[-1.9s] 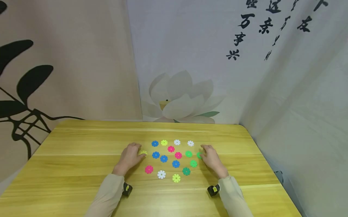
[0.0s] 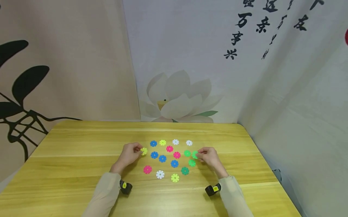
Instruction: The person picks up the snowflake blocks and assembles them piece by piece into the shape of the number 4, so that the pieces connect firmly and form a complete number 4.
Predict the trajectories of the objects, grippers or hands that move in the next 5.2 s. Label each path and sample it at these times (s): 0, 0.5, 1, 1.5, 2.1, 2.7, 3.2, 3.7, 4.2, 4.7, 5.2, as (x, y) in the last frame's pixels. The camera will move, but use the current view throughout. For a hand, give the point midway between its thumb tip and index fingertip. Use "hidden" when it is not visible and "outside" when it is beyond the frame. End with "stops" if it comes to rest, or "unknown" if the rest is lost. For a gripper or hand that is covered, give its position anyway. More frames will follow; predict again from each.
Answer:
yellow snowflake block: (144, 151) (151, 151) (157, 150) (162, 151) (162, 150) (159, 145) (153, 141) stops
light green snowflake block: (195, 155) (183, 157) (172, 155) (169, 153) (168, 153) (165, 147) (161, 142) stops
light green snowflake block: (192, 163) (192, 163) (192, 163) (192, 163) (192, 163) (192, 163) (192, 163) (192, 163) (192, 162) (192, 162) (190, 155)
left hand: (139, 151) (146, 151) (152, 151) (157, 151) (158, 151) (155, 146) (150, 143) stops
right hand: (193, 155) (181, 157) (171, 155) (168, 154) (167, 152) (166, 147) (180, 149) (189, 154) (188, 161) (190, 161) (189, 153)

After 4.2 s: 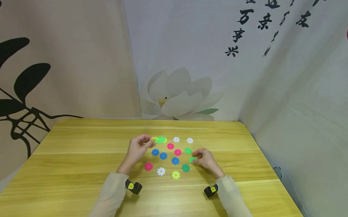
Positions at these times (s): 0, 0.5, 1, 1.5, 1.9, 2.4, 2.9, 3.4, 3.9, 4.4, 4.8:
light green snowflake block: (192, 160) (193, 159) (190, 152) (184, 143) (177, 142) (175, 141) (173, 140) (173, 141) (174, 136) (171, 137) (167, 138)
left hand: (151, 141) (151, 141) (151, 141) (155, 142) (157, 142) (157, 141) (158, 143) (158, 143) (159, 140) (160, 140) (162, 139)
right hand: (189, 159) (191, 159) (190, 151) (184, 144) (178, 142) (176, 141) (173, 140) (173, 140) (174, 136) (171, 136) (167, 137)

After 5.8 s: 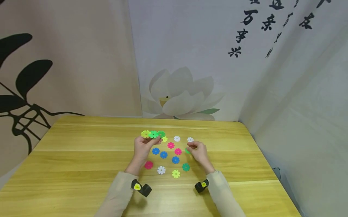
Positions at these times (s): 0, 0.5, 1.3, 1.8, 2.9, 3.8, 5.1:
light green snowflake block: (188, 151) (189, 150) (189, 151) (185, 146) (171, 139) (169, 140) (163, 135)
right hand: (184, 146) (185, 150) (188, 150) (184, 144) (170, 139) (168, 139) (186, 136)

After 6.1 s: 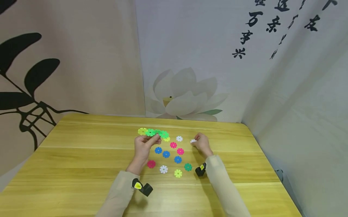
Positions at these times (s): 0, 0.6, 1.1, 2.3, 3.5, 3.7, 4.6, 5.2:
white snowflake block: (194, 141) (184, 137) (176, 136) (172, 135) (170, 131) stops
dark green snowflake block: (188, 167) (188, 167) (188, 167) (188, 167) (188, 167) (188, 167) (189, 166) (186, 160)
right hand: (190, 142) (183, 137) (175, 135) (170, 136) (183, 155) (183, 159) (185, 167) (184, 157)

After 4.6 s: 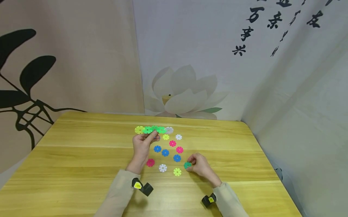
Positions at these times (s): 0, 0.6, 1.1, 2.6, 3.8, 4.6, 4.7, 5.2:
yellow snowflake block: (140, 130) (140, 130) (141, 131) (136, 132) (132, 130) (128, 132) stops
light green snowflake block: (148, 130) (148, 130) (149, 131) (145, 133) (140, 131) (136, 131) stops
light green snowflake block: (155, 129) (155, 129) (156, 130) (152, 134) (147, 131) (143, 130) stops
light green snowflake block: (162, 130) (162, 130) (163, 131) (159, 135) (154, 132) (150, 130) stops
white snowflake block: (170, 130) (170, 130) (170, 131) (166, 136) (162, 132) (158, 129) stops
dark green snowflake block: (188, 165) (185, 159) (181, 142) (173, 140) (168, 135) (165, 131) stops
left hand: (154, 131) (154, 132) (155, 132) (162, 138) (158, 136) (155, 132) stops
right hand: (184, 166) (183, 156) (181, 141) (172, 139) (170, 136) (172, 156) stops

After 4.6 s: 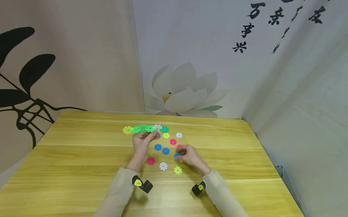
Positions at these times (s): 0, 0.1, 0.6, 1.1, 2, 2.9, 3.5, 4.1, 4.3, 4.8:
yellow snowflake block: (128, 130) (128, 130) (127, 130) (128, 131) (129, 131) (130, 130) (141, 111) (162, 96) (165, 94) (158, 92)
light green snowflake block: (136, 130) (136, 130) (135, 130) (136, 131) (137, 131) (138, 131) (147, 116) (164, 104) (166, 102) (159, 99)
light green snowflake block: (143, 128) (143, 128) (143, 129) (143, 129) (144, 130) (145, 131) (152, 121) (165, 111) (167, 109) (160, 106)
light green snowflake block: (150, 128) (150, 128) (150, 129) (150, 130) (151, 130) (152, 132) (158, 126) (166, 118) (168, 116) (161, 113)
white snowflake block: (158, 128) (158, 128) (158, 128) (158, 129) (159, 129) (160, 132) (163, 131) (167, 124) (168, 123) (161, 120)
blue snowflake block: (177, 156) (177, 156) (177, 157) (179, 157) (177, 134) (173, 136) (169, 140) (167, 137) (167, 136) (161, 133)
left hand: (155, 130) (154, 131) (153, 131) (153, 132) (155, 132) (156, 135) (157, 133) (158, 133) (160, 136) (155, 134)
right hand: (173, 155) (172, 155) (173, 157) (175, 157) (176, 135) (172, 137) (166, 143) (164, 141) (163, 140) (162, 144)

